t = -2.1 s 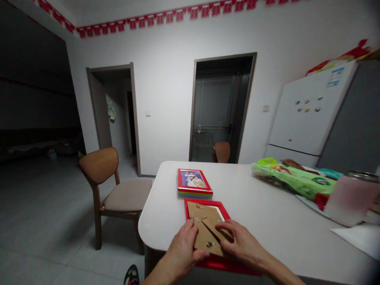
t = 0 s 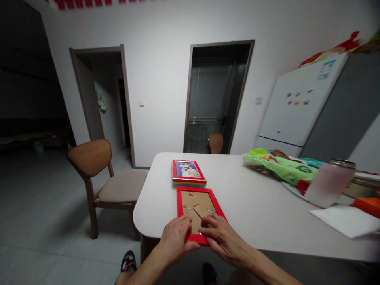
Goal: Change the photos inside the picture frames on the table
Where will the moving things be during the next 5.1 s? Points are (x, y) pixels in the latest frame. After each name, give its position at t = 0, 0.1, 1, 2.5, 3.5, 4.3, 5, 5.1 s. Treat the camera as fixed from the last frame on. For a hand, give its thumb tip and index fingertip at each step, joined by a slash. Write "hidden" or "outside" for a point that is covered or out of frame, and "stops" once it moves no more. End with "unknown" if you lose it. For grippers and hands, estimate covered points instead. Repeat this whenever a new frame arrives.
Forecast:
red picture frame: (199, 213) (200, 213) (197, 215) (201, 206) (255, 202) (253, 205) stops
red picture frame: (188, 170) (188, 170) (188, 170) (188, 170) (188, 170) (187, 171) (205, 190) (200, 204)
left hand: (200, 250)/(194, 221) (199, 249)/(193, 220) (194, 248)/(189, 226) (205, 238)/(207, 214) (244, 223)/(242, 213) (187, 187)/(185, 186) (195, 212)/(196, 195) (204, 230)/(208, 211)
right hand: (207, 237)/(201, 239) (206, 243)/(201, 239) (184, 205)/(184, 211) (222, 192)/(218, 192) (269, 199)/(265, 199) (192, 185)/(188, 178) (220, 185)/(212, 180) (221, 191)/(210, 189)

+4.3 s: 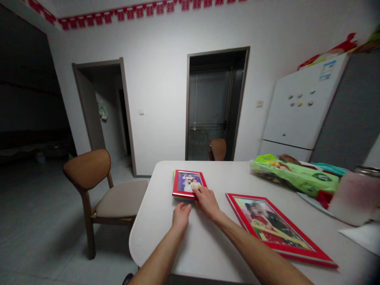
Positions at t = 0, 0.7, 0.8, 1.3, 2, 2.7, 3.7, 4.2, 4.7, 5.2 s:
red picture frame: (190, 184) (212, 212) (208, 230) (202, 247) (202, 245) (202, 247) (199, 246) (199, 244) (200, 246) (203, 249)
brown frame backing board: hidden hidden (207, 232) (201, 246) (202, 244) (201, 245) (197, 243) (196, 243) (196, 244) (199, 239)
left hand: (191, 203)/(188, 202) (202, 245)/(202, 221) (215, 271)/(218, 243) outside/(232, 277) outside/(194, 262) outside/(192, 252) outside/(192, 254) outside/(192, 252) outside/(193, 259) (191, 263)/(184, 234)
right hand: (196, 201)/(191, 192) (231, 206)/(219, 198) (232, 213)/(217, 209) (224, 241)/(216, 229) (219, 235)/(215, 230) (216, 231)/(212, 226) (186, 235)/(183, 234) (192, 217)/(193, 217) (199, 234)/(198, 223) (210, 240)/(205, 230)

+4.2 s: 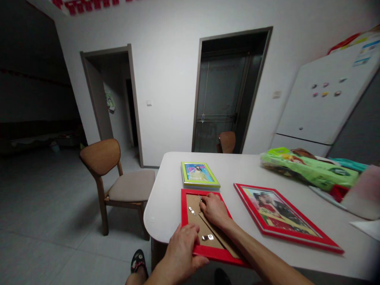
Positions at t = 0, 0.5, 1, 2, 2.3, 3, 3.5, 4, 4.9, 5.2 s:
red picture frame: (208, 223) (209, 225) (212, 227) (213, 224) (218, 224) (223, 219) (221, 226) (225, 225) stops
brown frame backing board: (205, 222) (206, 222) (210, 217) (170, 217) (169, 216) stops
purple wedding photo: hidden hidden hidden (214, 221) (214, 221) (194, 200) (190, 215) (192, 217) (210, 204) (231, 221)
left hand: (207, 268)/(201, 229) (207, 267)/(203, 234) (201, 236)/(194, 213) (155, 219)/(153, 205) (181, 226)/(181, 209) (192, 213)/(191, 192) (174, 227)/(175, 216) (177, 230)/(177, 220) (205, 213)/(202, 201) (212, 240)/(204, 216)
right hand: (201, 201)/(201, 201) (208, 215)/(207, 206) (219, 220)/(214, 212) (228, 217)/(227, 206) (234, 214)/(233, 200) (235, 207)/(236, 194) (237, 217)/(232, 208) (216, 213)/(213, 203) (221, 203)/(217, 196) (240, 210)/(230, 198)

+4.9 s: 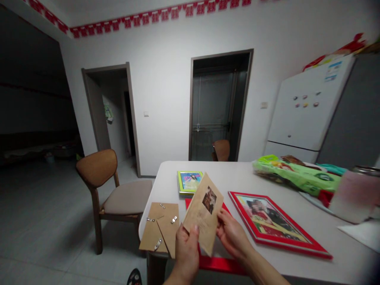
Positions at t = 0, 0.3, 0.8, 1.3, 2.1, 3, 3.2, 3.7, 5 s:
red picture frame: (217, 237) (217, 237) (217, 237) (217, 237) (217, 237) (217, 237) (213, 230) stops
brown frame backing board: (161, 227) (161, 227) (161, 227) (161, 227) (165, 222) (213, 228) (212, 228) (213, 229) (211, 231)
purple wedding photo: (203, 214) (224, 230) (216, 228) (211, 227) (215, 229) hidden hidden hidden hidden
left hand: (197, 222)/(195, 210) (206, 250)/(198, 226) (210, 274)/(205, 242) (221, 280)/(216, 249) (158, 250)/(160, 228) (212, 254)/(210, 241) (208, 253)/(209, 246) (217, 277)/(206, 240) (217, 276)/(206, 237)
right hand: (214, 212)/(210, 205) (233, 219)/(223, 207) (223, 214)/(220, 213) unknown

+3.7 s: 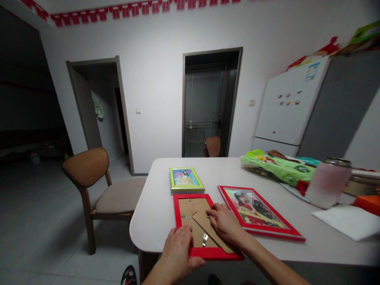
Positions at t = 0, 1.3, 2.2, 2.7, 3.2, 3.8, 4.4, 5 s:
red picture frame: (201, 224) (200, 226) (197, 223) (198, 226) (198, 229) (200, 229) (210, 201) (260, 199)
purple wedding photo: hidden hidden hidden hidden hidden hidden (212, 198) (257, 196)
left hand: (204, 266)/(195, 233) (205, 265)/(195, 230) (203, 266)/(196, 235) (203, 270)/(195, 240) (202, 274)/(194, 234) (202, 275)/(195, 236) (219, 220)/(213, 211) (247, 210)/(237, 196)
right hand: (211, 215)/(208, 217) (214, 216)/(209, 218) (206, 247)/(198, 250) (188, 216)/(185, 220) unknown

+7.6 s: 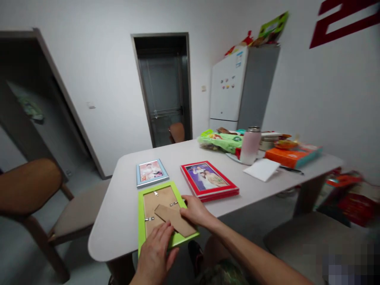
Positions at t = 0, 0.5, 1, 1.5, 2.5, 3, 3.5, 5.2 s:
lime green picture frame: (163, 215) (163, 217) (153, 217) (153, 218) (155, 219) (151, 219) (154, 227) (168, 212)
brown frame backing board: (163, 214) (161, 215) (151, 215) (151, 216) (154, 217) (150, 216) (134, 213) (102, 226)
blue photo of woman in gown: (148, 170) (148, 170) (148, 170) (148, 170) (148, 170) (148, 170) (148, 170) (139, 217)
left hand: (172, 247)/(174, 227) (160, 261)/(157, 237) (157, 258)/(153, 234) (155, 259)/(152, 235) (156, 261)/(151, 229) (154, 259)/(152, 239) unknown
right hand: (183, 209)/(177, 203) (174, 205)/(171, 203) (163, 232)/(157, 234) (148, 221)/(146, 223) (150, 197)/(149, 198) (160, 225)/(157, 215) (141, 216)/(139, 209) (179, 199)/(178, 189)

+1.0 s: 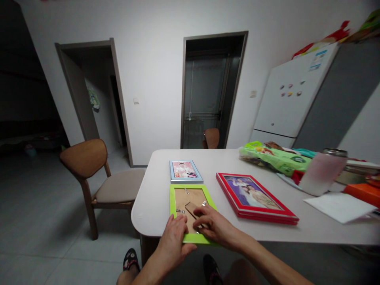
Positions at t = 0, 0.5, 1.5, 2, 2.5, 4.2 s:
lime green picture frame: (193, 211) (194, 212) (193, 214) (192, 212) (197, 221) (204, 212)
brown frame backing board: (192, 209) (192, 209) (191, 212) (190, 209) (179, 201) (148, 203)
blue photo of woman in gown: (200, 166) (200, 166) (200, 166) (200, 166) (200, 166) (171, 208)
right hand: (203, 229)/(196, 228) (188, 213)/(184, 214) (187, 192)/(185, 193) (198, 221)/(195, 211) (186, 206)/(183, 199) (218, 203)/(217, 193)

